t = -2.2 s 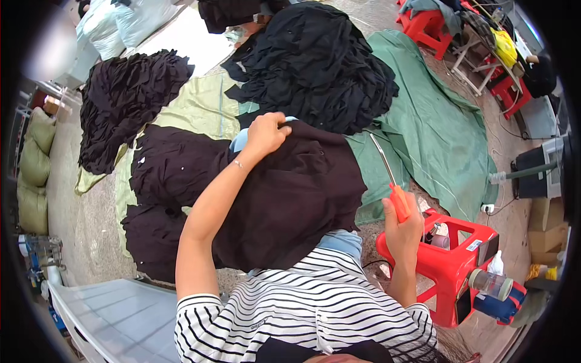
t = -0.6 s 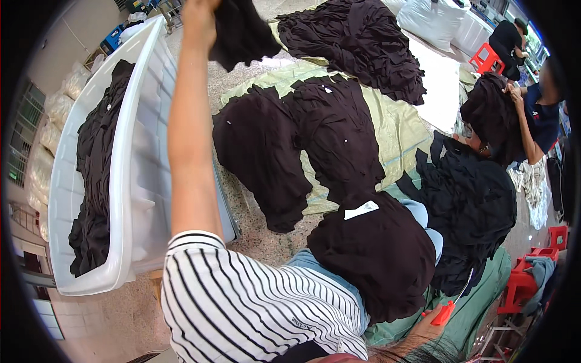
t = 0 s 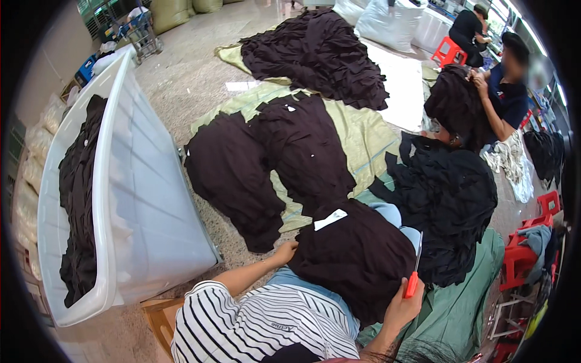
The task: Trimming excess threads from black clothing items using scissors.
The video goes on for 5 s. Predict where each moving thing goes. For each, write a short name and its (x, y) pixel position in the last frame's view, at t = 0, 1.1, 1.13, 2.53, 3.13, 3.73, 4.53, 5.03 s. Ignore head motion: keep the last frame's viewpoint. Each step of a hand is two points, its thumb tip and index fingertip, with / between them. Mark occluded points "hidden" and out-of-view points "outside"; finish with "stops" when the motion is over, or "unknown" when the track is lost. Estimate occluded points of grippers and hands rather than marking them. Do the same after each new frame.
orange air blow gun with metal nozzle: (412, 282) (380, 249) (380, 249) (380, 249) (380, 249) (380, 249) (380, 249) (377, 240)
left hand: (299, 249)/(301, 246) (340, 295)/(330, 294) (336, 295)/(324, 293) (321, 299)/(323, 297) (326, 301)/(329, 296) (316, 284)/(327, 280) (413, 226)/(414, 221) (380, 215)/(375, 189)
right hand: (407, 281)/(416, 277) (346, 298)/(345, 297) (347, 298)/(346, 300) (337, 308)/(338, 307) (336, 309)/(332, 302) (342, 305)/(347, 298) (365, 265)/(388, 256) (370, 253)/(386, 232)

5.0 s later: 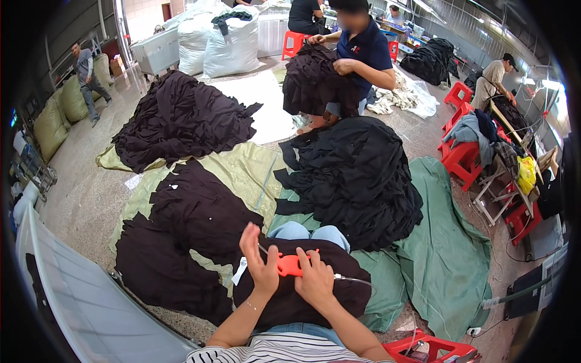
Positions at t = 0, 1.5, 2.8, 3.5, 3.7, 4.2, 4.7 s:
orange air blow gun with metal nozzle: (290, 265) (388, 283) (469, 306) (497, 323) (493, 305) (382, 256) (384, 272)
dark brown-black garment with white tag: (295, 295) (304, 284) (336, 307) (365, 310) (337, 333) (302, 283) (311, 275)
left hand: (273, 246)/(255, 228) (252, 263)/(252, 257) (256, 313)/(258, 308) (306, 317)/(322, 292) (275, 327)/(281, 320) (262, 266)/(262, 258) (303, 280)/(291, 251)
right hand: (300, 274)/(300, 250) (375, 287)/(385, 276) (456, 294)/(465, 285) (485, 304)/(499, 295) (481, 293)/(495, 284) (371, 259)/(383, 243) (371, 280)/(386, 267)

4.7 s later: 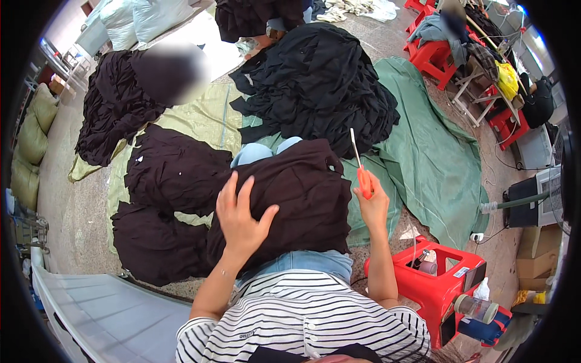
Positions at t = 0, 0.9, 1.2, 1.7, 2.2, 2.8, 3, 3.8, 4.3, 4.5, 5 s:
orange air blow gun with metal nozzle: (364, 180) (434, 164) (388, 136) (302, 169) (311, 171) (312, 171) stops
dark brown-black garment with white tag: (289, 200) (287, 213) (281, 219) (280, 224) (285, 229) (285, 230) (286, 231) (280, 229) (279, 228) (276, 227) (284, 224)
left hand: (275, 208)/(252, 180) (218, 243)/(220, 246) (193, 213)/(195, 218) (267, 129)/(263, 121) (290, 161)/(288, 156) stops
right hand: (353, 191)/(366, 174) (430, 153)/(438, 143) (387, 130)/(391, 113) (312, 175)/(312, 149) (317, 179)/(318, 154) (317, 178)/(318, 153) stops

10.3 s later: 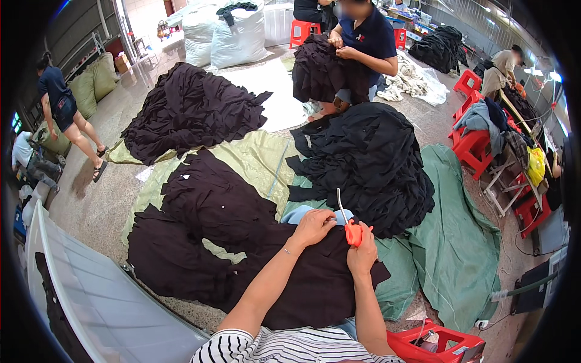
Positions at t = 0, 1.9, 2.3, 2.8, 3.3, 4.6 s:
orange air blow gun with metal nozzle: (353, 233) (360, 295) (359, 292) (371, 283) (365, 279) (362, 312)
left hand: (334, 222)/(333, 217) (320, 254)/(322, 250) (318, 247)/(320, 244) (336, 239)/(341, 232) (331, 235)/(332, 231) (336, 259)/(332, 259)
right hand: (357, 242)/(362, 222) (352, 301)/(367, 295) (353, 298)/(370, 299) (363, 288)/(377, 286) (359, 285)/(375, 288) (353, 317)/(367, 314)

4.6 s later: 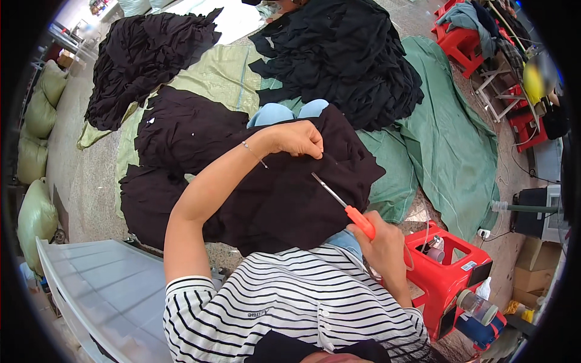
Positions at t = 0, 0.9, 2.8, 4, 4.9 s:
orange air blow gun with metal nozzle: (359, 221) (379, 225) (416, 145) (339, 165) (345, 168)
dark brown-black garment with white tag: (290, 191) (301, 187) (103, 172) hidden hidden
left hand: (318, 159)/(314, 159) (332, 155)/(326, 160) unknown
right hand: (349, 227)/(365, 223) (369, 228)/(386, 231) (404, 144)/(414, 133) (335, 163)/(344, 150) (337, 160)/(349, 148)

